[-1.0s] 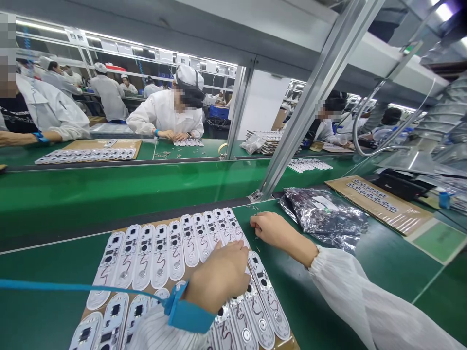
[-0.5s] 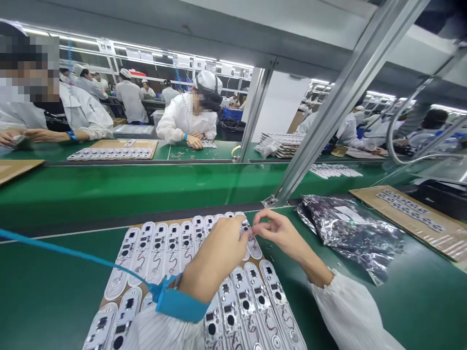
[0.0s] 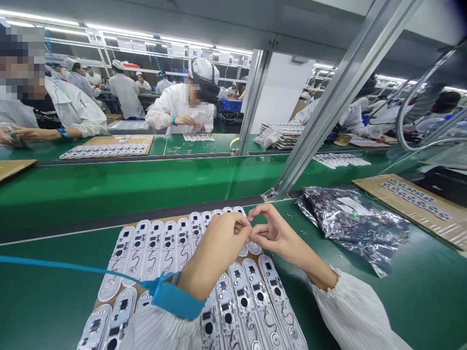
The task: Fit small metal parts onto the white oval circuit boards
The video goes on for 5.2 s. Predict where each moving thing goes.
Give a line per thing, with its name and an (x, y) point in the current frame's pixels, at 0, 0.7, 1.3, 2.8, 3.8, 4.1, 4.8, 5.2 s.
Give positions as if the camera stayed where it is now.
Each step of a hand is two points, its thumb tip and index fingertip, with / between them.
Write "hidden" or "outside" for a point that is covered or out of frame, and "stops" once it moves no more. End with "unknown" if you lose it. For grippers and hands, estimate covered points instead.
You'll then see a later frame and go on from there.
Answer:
small metal part: (250, 229) (251, 224) (239, 228) hidden hidden hidden hidden hidden
left hand: (248, 228)/(255, 236) (249, 215)/(254, 225) (251, 288)/(257, 258) (246, 282)/(252, 258) (240, 274)/(247, 253) (241, 277)/(248, 255) (239, 274)/(250, 259) (239, 269)/(251, 262)
right hand: (252, 233)/(254, 218) (256, 225)/(254, 225) (241, 227)/(241, 232) (236, 230)/(237, 237) (282, 214)/(278, 213) (273, 212)/(275, 214) (264, 205)/(268, 206) (269, 207)/(271, 207)

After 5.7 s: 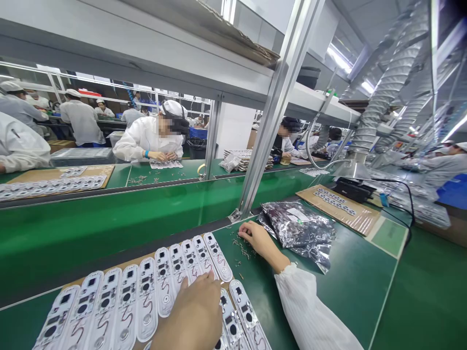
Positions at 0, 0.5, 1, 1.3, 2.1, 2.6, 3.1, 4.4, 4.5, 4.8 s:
small metal part: hidden hidden hidden hidden (233, 230) (212, 256) (219, 264) (196, 266) (197, 265) hidden
left hand: (212, 306)/(220, 300) (213, 306)/(220, 302) (212, 307)/(222, 307) (211, 313)/(223, 300) (211, 285)/(217, 282) (211, 254)/(213, 264) (217, 260)/(219, 270) (210, 332)/(215, 320) (212, 336)/(216, 321) (210, 338)/(216, 325)
right hand: (237, 231)/(241, 233) (237, 229)/(239, 230) (241, 227)/(241, 228) (243, 230)/(240, 230) (234, 228)/(233, 232) (214, 254)/(211, 258) (218, 264)/(216, 264) (197, 264)/(199, 268) (197, 264)/(199, 268) (202, 248)/(204, 249)

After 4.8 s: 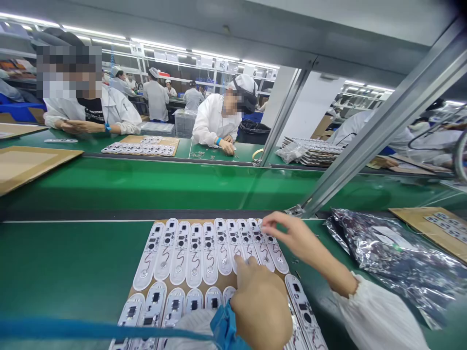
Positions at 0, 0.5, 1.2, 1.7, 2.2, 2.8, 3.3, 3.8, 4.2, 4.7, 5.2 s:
small metal part: hidden hidden hidden hidden hidden hidden hidden hidden hidden (291, 231) (255, 216)
left hand: (269, 308)/(269, 300) (268, 297)/(274, 303) (272, 300)/(269, 297) (273, 299)/(268, 300) (270, 294)/(268, 300) (273, 291)/(269, 294) (275, 292)/(271, 289) (275, 292)/(272, 296) (268, 289)/(270, 298) (268, 278)/(268, 273) (254, 217)/(258, 224)
right hand: (261, 228)/(261, 230) (253, 243)/(253, 247) (251, 240)/(251, 248) (251, 243)/(252, 250) (312, 222)/(309, 224) (298, 235)/(296, 235) (305, 232)/(301, 230) (296, 241)/(284, 233) (297, 241)/(287, 234) (295, 235)/(289, 230) (258, 222)/(254, 212)

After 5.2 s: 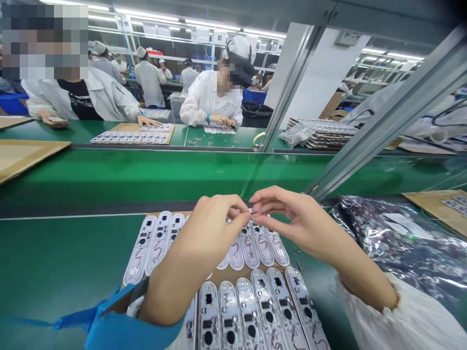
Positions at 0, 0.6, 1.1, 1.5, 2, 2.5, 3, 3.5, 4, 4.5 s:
small metal part: (250, 211) (252, 211) (252, 216) (236, 236) (237, 237) hidden hidden hidden hidden hidden
left hand: (249, 212)/(254, 219) (249, 208)/(259, 220) (249, 212)/(254, 222) (237, 268)/(230, 215) (245, 274)/(229, 216) (245, 273)/(230, 216) (245, 274)/(229, 216) (238, 269)/(228, 215) (236, 265)/(227, 215) (237, 263)/(227, 216)
right hand: (253, 219)/(249, 207) (257, 214)/(251, 211) (254, 215)/(253, 217) (237, 233)/(239, 242) (240, 234)/(241, 244) (236, 234)/(233, 241) (245, 228)/(244, 230) (319, 217)/(316, 218) (309, 217)/(306, 218) (296, 211)/(290, 211)

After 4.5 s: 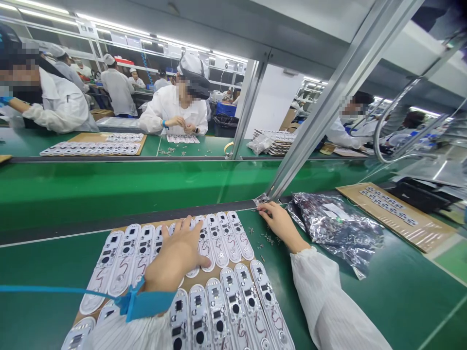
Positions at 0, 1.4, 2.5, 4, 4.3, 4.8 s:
small metal part: hidden hidden hidden (203, 215) (192, 248) (188, 254)
left hand: (208, 266)/(200, 223) (207, 254)/(200, 225) (207, 246)/(203, 226) (200, 217)/(208, 214) (183, 222)/(187, 223) (186, 228)/(192, 224)
right hand: (260, 211)/(256, 211) (261, 208)/(260, 207) (258, 211)/(253, 204) (206, 212)/(206, 211) (202, 246)/(197, 250) (196, 257)/(192, 268)

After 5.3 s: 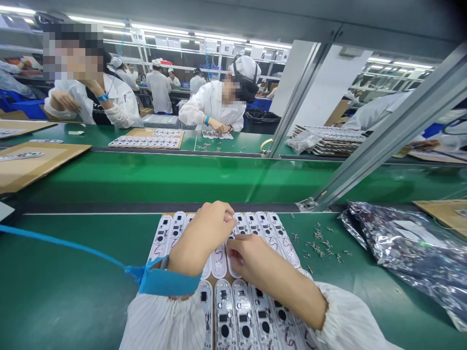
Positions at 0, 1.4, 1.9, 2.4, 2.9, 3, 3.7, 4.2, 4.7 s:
small metal part: hidden (252, 237) (237, 243) (240, 243) hidden hidden hidden hidden hidden
left hand: (231, 221)/(234, 217) (256, 244)/(252, 249) (226, 241)/(238, 219) (238, 279)/(235, 218) (237, 273)/(232, 214) (239, 270)/(231, 214) (234, 277)/(234, 214) (235, 274)/(232, 212) (235, 272)/(232, 211)
right hand: (241, 256)/(234, 264) (256, 235)/(252, 238) (240, 241)/(238, 247) (239, 242)/(240, 251) (251, 252)/(236, 252) (249, 253)/(235, 253) (302, 222)/(302, 223) (304, 233)/(302, 236) (309, 236)/(301, 236)

